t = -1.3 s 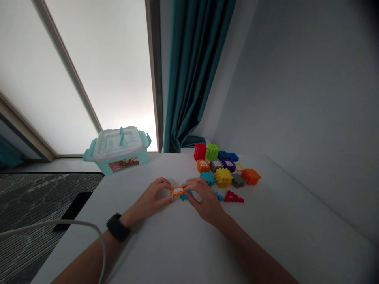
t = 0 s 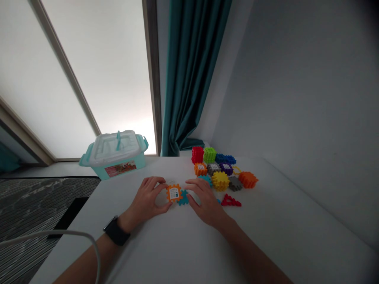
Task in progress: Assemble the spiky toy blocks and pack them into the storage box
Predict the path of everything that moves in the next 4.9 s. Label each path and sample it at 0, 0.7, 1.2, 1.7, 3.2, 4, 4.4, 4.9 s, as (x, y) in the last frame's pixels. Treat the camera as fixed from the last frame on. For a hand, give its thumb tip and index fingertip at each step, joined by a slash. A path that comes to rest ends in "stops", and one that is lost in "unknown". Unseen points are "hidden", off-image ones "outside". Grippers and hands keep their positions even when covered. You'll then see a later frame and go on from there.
orange spiky tile with white window: (174, 193) (198, 166) stops
left hand: (169, 201)/(169, 188) (196, 172)/(196, 163) (200, 169)/(199, 164) (202, 170)/(201, 165) (156, 194)/(156, 191) (191, 180)/(186, 182) (195, 184)/(190, 184) (195, 193)/(198, 181)
right hand: (189, 195)/(184, 191) (227, 172)/(224, 166) (229, 172)/(226, 165) (229, 172)/(225, 165) (200, 186)/(193, 185) (197, 186)/(195, 187) (199, 183)/(198, 186) (198, 183)/(197, 189)

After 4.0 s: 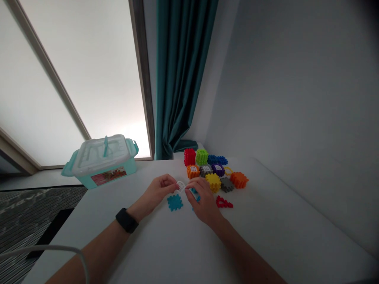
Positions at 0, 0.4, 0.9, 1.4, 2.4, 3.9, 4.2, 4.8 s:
white arched window piece: (181, 186) (185, 186) (184, 190) (183, 189) (186, 188) (233, 196) (241, 202) (239, 201)
left hand: (181, 185)/(176, 188) (185, 189)/(181, 189) (186, 198)/(188, 186) (183, 195)/(184, 188) (182, 193)/(182, 184) (189, 203)/(192, 196) (188, 204)/(191, 197) (184, 196)/(186, 194)
right hand: (188, 190)/(186, 192) (190, 187)/(189, 191) (189, 188)/(188, 194) (183, 194)/(185, 193) (188, 193)/(184, 187) (236, 202)/(232, 198) (244, 205)/(241, 203) (243, 204)/(238, 202)

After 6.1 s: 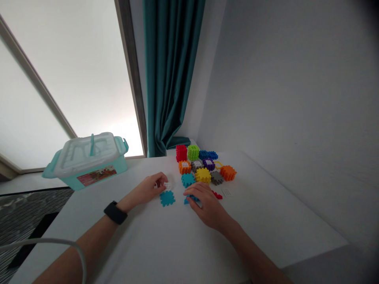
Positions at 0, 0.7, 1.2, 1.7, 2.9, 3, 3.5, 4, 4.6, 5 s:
white square window piece: (167, 185) (184, 197) (186, 195) (187, 194) (227, 192) stops
teal spiky square tile: (168, 198) (168, 198) (168, 198) (168, 198) (168, 198) (168, 198) (168, 198) (167, 197) (173, 194) (180, 196)
left hand: (166, 187)/(166, 186) (182, 204)/(185, 197) (182, 203)/(183, 192) (186, 201)/(185, 191) (182, 201)/(186, 196) (182, 201)/(186, 196) (181, 198)/(184, 195) (168, 202)/(172, 193) (168, 202)/(171, 192) (175, 203)/(178, 196)
right hand: (188, 199)/(184, 198) (189, 196)/(187, 196) (193, 199)/(188, 194) (190, 201)/(185, 195) (231, 194)/(226, 192) (231, 194)/(226, 191) (231, 194)/(226, 193) (209, 195)/(204, 193) (189, 202)/(182, 196) (186, 205)/(185, 186)

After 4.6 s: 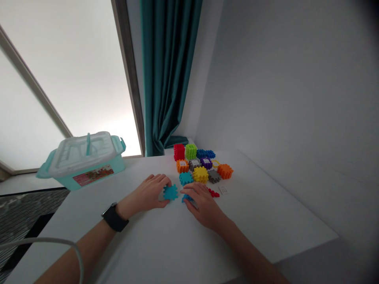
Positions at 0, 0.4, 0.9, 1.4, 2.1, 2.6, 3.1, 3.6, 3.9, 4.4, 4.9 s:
teal spiky square tile: (171, 192) (178, 194) (184, 192) (183, 191) (184, 197) (185, 189) (186, 177) stops
left hand: (166, 201)/(169, 191) (173, 202)/(175, 195) (177, 201)/(177, 186) (175, 193)/(176, 185) (176, 198)/(180, 190) (180, 198)/(180, 184) (184, 183)/(182, 174) (184, 182)/(183, 174) (184, 183)/(182, 174) (182, 181)/(181, 174) (171, 185)/(171, 183)
right hand: (186, 200)/(180, 194) (184, 203)/(183, 185) (187, 200)/(189, 186) (187, 200)/(191, 188) (188, 205)/(183, 195) (189, 197)/(186, 186) (211, 181)/(206, 176) (212, 181)/(207, 176) (211, 182)/(206, 176) (208, 184)/(202, 178) (193, 189)/(187, 183)

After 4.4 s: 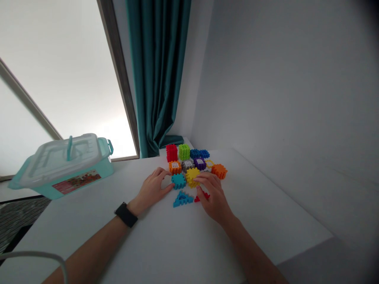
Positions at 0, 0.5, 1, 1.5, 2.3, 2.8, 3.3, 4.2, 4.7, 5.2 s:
translucent box lid with teal handle: (65, 154) (65, 154) (65, 154) (64, 155) (73, 155) (99, 145) (111, 154) (141, 169) (140, 175) (145, 179)
teal plastic storage box: (70, 175) (70, 175) (70, 175) (70, 175) (70, 175) (70, 175) (70, 175) (70, 175) (70, 175) (74, 163)
left hand: (173, 184)/(172, 177) (160, 190)/(161, 187) (119, 194)/(123, 192) (30, 191)/(30, 176) (37, 184)/(48, 178) (81, 183)/(84, 175) (89, 185)/(91, 174) unknown
right hand: (199, 187)/(193, 182) (184, 193)/(176, 188) (138, 198)/(128, 193) (96, 162)/(101, 156) (95, 160)/(104, 156) (120, 166)/(122, 165) (132, 181)/(139, 161) (162, 193)/(156, 185) (158, 192)/(156, 194) (152, 192)/(150, 188)

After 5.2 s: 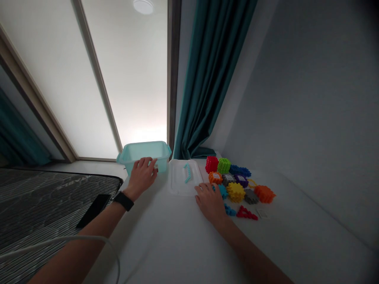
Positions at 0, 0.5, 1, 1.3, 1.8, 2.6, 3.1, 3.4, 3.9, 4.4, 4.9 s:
teal plastic storage box: (145, 157) (143, 162) (141, 172) (151, 176) (163, 159) (177, 155) (176, 155) (174, 156) (170, 161) (169, 163) (160, 164)
stack of red spiky tiles: (212, 162) (212, 162) (212, 162) (212, 162) (212, 162) (212, 162) (211, 162) (211, 159) (206, 160) (164, 180) (161, 182)
left hand: (154, 170)/(158, 162) (145, 185)/(154, 180) (136, 186)/(141, 176) (131, 166)/(131, 166) (147, 154)/(143, 161) (164, 146)/(159, 152) (164, 146)/(159, 153) (161, 147)/(156, 154) (156, 151)/(151, 158) (149, 156)/(144, 163) (135, 176)/(135, 180)
right hand: (198, 194)/(195, 191) (172, 167)/(177, 155) (171, 164)/(172, 158) (181, 157)/(180, 151) (213, 162)/(208, 154) (214, 168)/(208, 153) (211, 169)/(203, 157) (212, 165)/(204, 154) (206, 167)/(198, 155) (165, 189)/(159, 177) (157, 190)/(159, 184)

